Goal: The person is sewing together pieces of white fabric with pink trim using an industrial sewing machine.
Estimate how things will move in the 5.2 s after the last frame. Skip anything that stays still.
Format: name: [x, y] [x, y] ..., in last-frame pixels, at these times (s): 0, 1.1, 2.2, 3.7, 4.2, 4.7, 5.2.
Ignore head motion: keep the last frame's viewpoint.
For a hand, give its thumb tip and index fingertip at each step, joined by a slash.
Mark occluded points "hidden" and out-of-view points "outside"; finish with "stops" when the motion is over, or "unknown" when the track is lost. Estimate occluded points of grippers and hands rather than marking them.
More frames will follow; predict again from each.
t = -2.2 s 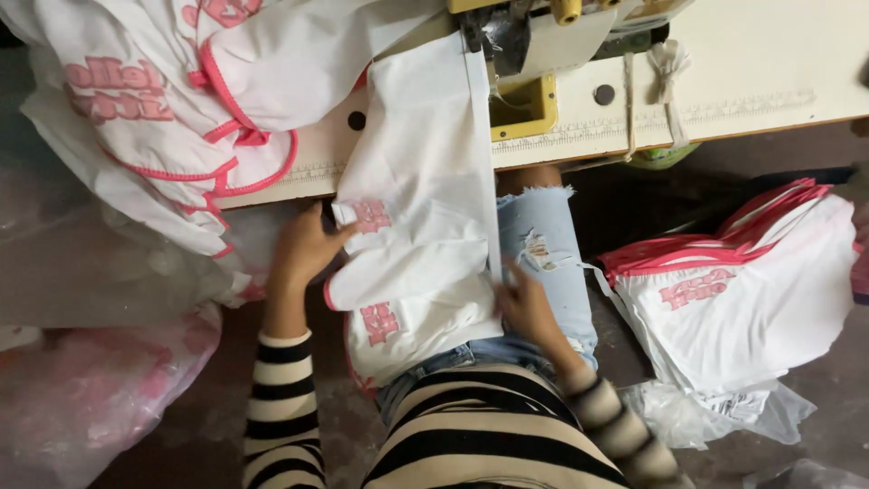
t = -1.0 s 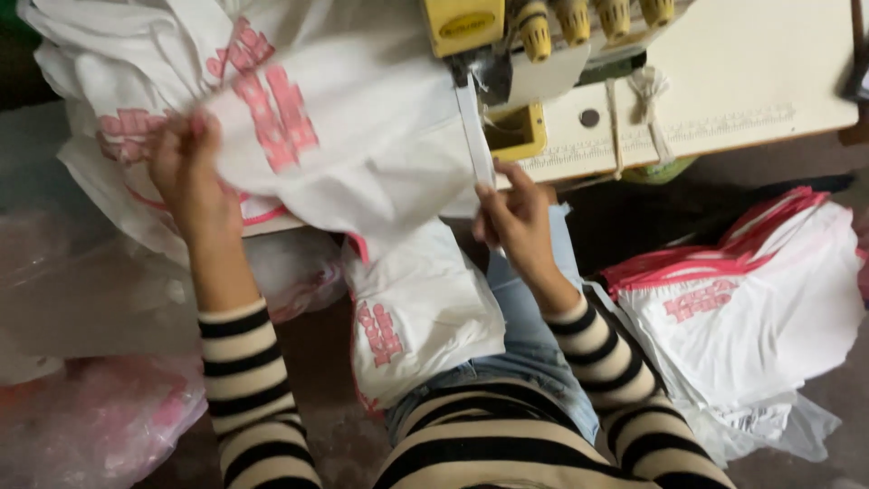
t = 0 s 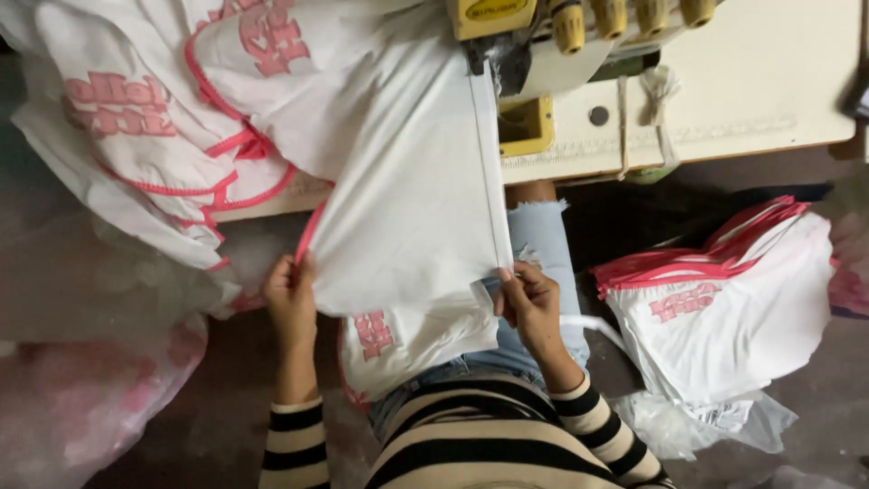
white elastic strip: [498, 217] [502, 191] [525, 221] [491, 136] [482, 238] [477, 216] [487, 206]
white fabric piece with pink trim: [387, 177] [300, 84] [305, 98] stops
white fabric piece with pink trim: [414, 340] [414, 340] [368, 312] [405, 258] [405, 248] [402, 204] [380, 198]
left hand: [310, 255]/[310, 270] [186, 107]/[40, 115] [353, 266]/[358, 261] [441, 122]/[449, 100] [435, 138]/[436, 112] [337, 240]/[331, 239] [257, 228]/[259, 237]
right hand: [505, 270]/[495, 264] [505, 248]/[501, 249] [562, 290]/[555, 303] [494, 141]/[492, 155] [491, 292]/[475, 288] [477, 258]/[475, 262] [495, 269]/[485, 251]

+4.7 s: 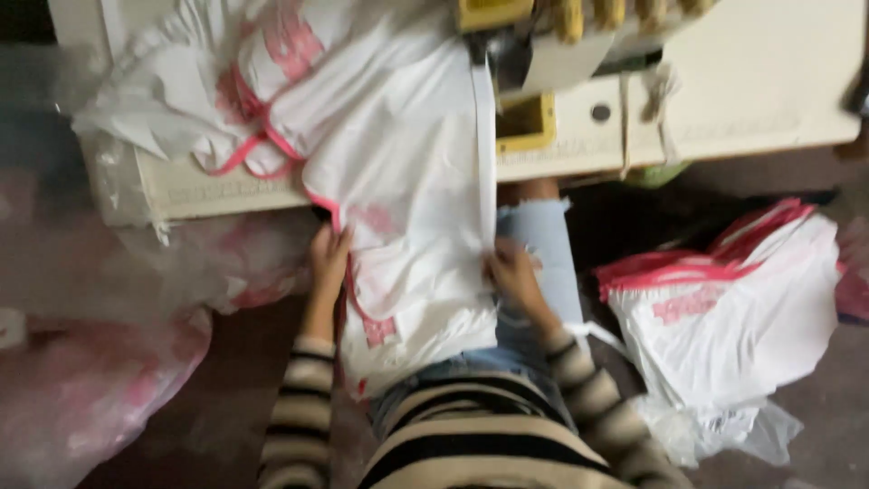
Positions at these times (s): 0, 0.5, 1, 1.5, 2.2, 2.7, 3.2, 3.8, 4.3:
white elastic strip: [489, 204] [501, 190] [489, 133] [492, 148] [491, 164] [486, 115] [545, 214] [529, 241] [515, 183]
white fabric piece with pink trim: [414, 190] [394, 178] [360, 124] [377, 119] [382, 141] [328, 53] [298, 72] [358, 128] [348, 93]
white fabric piece with pink trim: [421, 342] [421, 342] [421, 342] [421, 342] [421, 342] [421, 342] [421, 342] [415, 283] [407, 297]
left hand: [349, 226]/[342, 226] [271, 210]/[273, 220] [179, 79]/[170, 70] [365, 211]/[341, 199] [272, 184]/[275, 200] [185, 51]/[189, 67] [199, 57]/[72, 19] [414, 194]/[416, 187] [390, 230]/[392, 222]
right hand: [488, 247]/[485, 251] [507, 253]/[497, 236] [496, 168]/[492, 150] [491, 197]/[497, 177] [498, 209]/[490, 197] [490, 154]/[482, 157] [605, 385]/[610, 382] [638, 333]/[644, 323] [353, 193]/[340, 164]

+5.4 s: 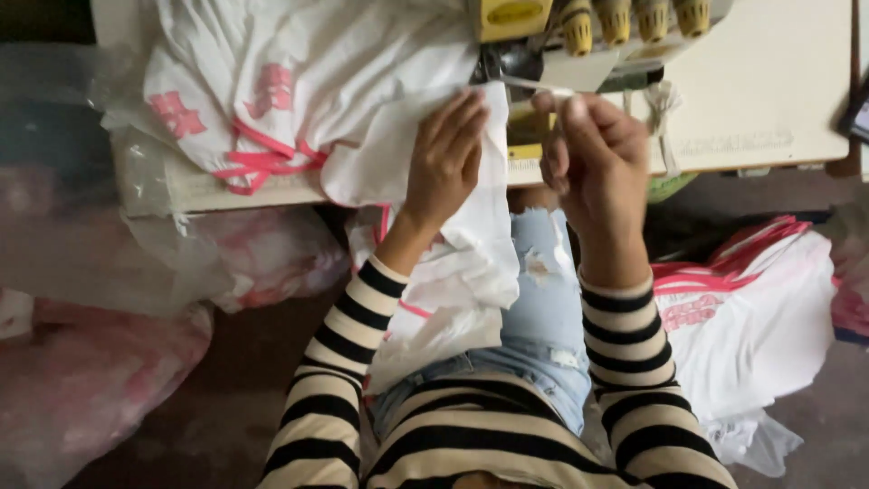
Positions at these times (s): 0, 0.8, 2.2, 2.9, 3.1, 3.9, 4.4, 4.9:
white elastic strip: [540, 88] [510, 186] [505, 211] [507, 218] [505, 200] [504, 183] [540, 214] [545, 192]
white fabric piece with pink trim: [441, 224] [440, 187] [398, 131] [417, 177] [407, 164] [346, 64] [297, 84] [297, 84]
white fabric piece with pink trim: hidden [438, 305] [438, 305] [438, 305] [438, 305] [438, 305] [438, 305] [427, 283]
left hand: [476, 135]/[488, 113] [396, 224]/[381, 208] [237, 161]/[225, 155] [322, 248]/[323, 258] [301, 211]/[304, 226] [312, 68]/[238, 27] [385, 213]/[393, 209] [433, 219]/[443, 217]
right hand: [558, 116]/[558, 168] [520, 253]/[521, 235] [516, 295]/[509, 310] [512, 286]/[500, 282] [511, 257]/[503, 245] [512, 237]/[502, 242] [578, 287]/[580, 307] [602, 288]/[605, 275]

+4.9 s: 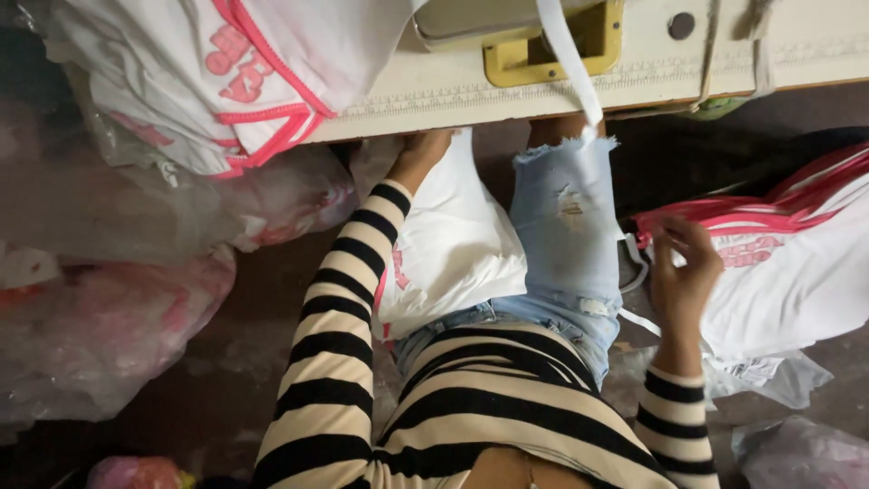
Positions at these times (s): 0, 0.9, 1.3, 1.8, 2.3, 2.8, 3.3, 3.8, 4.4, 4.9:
white elastic strip: [589, 115] [561, 81] [543, 125] [523, 161] [536, 171] [536, 89] [543, 150] [524, 109] [539, 71] [535, 82]
white fabric piece with pink trim: [448, 238] [460, 187] [472, 175] [441, 118] [430, 127] [387, 64] [389, 20] [404, 43] [389, 51] outside
left hand: [452, 150]/[463, 147] outside [519, 19]/outside [395, 174]/[362, 168] [325, 187]/[323, 192] [214, 76]/[215, 94] [165, 77]/[133, 56] [357, 172]/[353, 172] [258, 102]/[261, 112] outside
right hand: [649, 232]/[654, 218] [552, 88]/[571, 49] [546, 195]/[530, 189] [527, 230]/[533, 212] [535, 257]/[525, 246] [537, 159]/[537, 130] [552, 246]/[542, 265] [520, 166]/[512, 180] [542, 128]/[532, 110] [540, 157]/[518, 156]

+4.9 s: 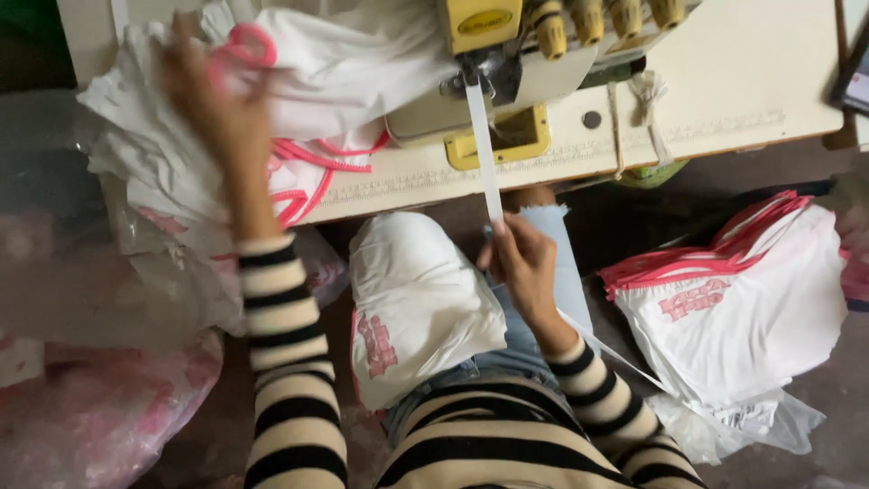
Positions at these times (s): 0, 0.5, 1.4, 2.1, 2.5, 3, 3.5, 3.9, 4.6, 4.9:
white elastic strip: [487, 170] [537, 210] [519, 196] [492, 143] [495, 203] [490, 203] [499, 229] [496, 185] [497, 228] [487, 169]
white fabric piece with pink trim: [339, 75] [299, 133] [271, 134] stops
white fabric piece with pink trim: [421, 306] [421, 306] [408, 287] [429, 245] [436, 244] [416, 204] [410, 207] [379, 165] [355, 136] [360, 136]
left hand: [265, 73]/[232, 46] [314, 181]/[273, 175] [379, 225]/[380, 222] [447, 115]/[449, 104] [461, 128]/[468, 101] [375, 237]/[350, 221] [313, 277]/[314, 289] [250, 197]/[251, 212] [325, 251]/[320, 238] [361, 236]/[352, 234]
right hand: [499, 224]/[483, 225] [601, 314]/[597, 330] [438, 316]/[435, 281] [491, 161]/[499, 148] [508, 257]/[491, 250] [497, 272]/[497, 265] [510, 305]/[499, 300] [501, 232]/[490, 217] [504, 299]/[504, 290] [486, 210]/[483, 222]

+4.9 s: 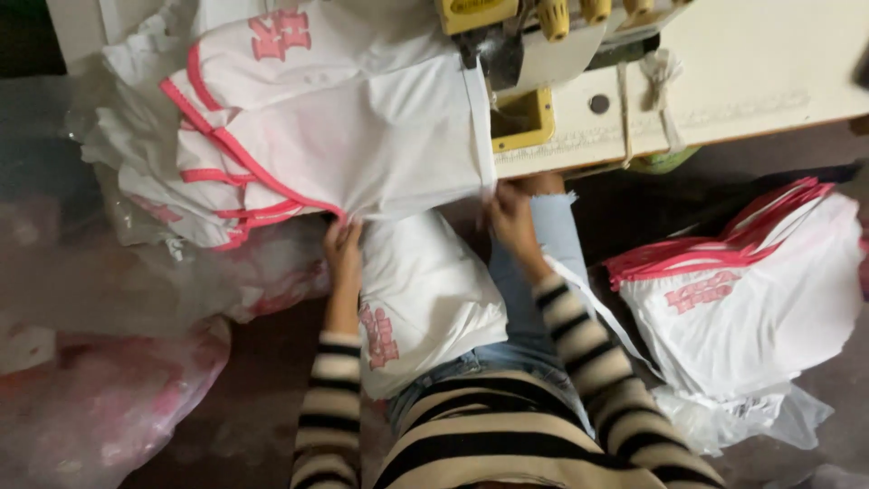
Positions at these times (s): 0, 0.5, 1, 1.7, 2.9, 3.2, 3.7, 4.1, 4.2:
white elastic strip: [485, 156] [490, 182] [477, 117] [538, 209] [493, 180] [476, 138] [480, 197] [491, 214] [485, 189]
white fabric piece with pink trim: [353, 122] [381, 158] [306, 78] [192, 132] stops
white fabric piece with pink trim: [428, 299] [428, 299] [428, 299] [428, 299] [406, 205] [414, 225] [418, 220] [414, 184] [412, 184]
left hand: [358, 225]/[349, 222] [290, 229]/[294, 240] [176, 89]/[178, 96] [348, 169]/[334, 152] [393, 62]/[404, 63] [429, 101]/[436, 93] [443, 108]/[444, 78] [361, 235]/[332, 224] [368, 227]/[353, 228]
right hand: [484, 198]/[482, 211] [499, 239]/[495, 224] [480, 142]/[474, 142] [606, 316]/[604, 334] [472, 307]/[474, 296] [486, 152]/[494, 133] [500, 253]/[486, 242] [502, 282]/[512, 263] [492, 240]/[491, 231]

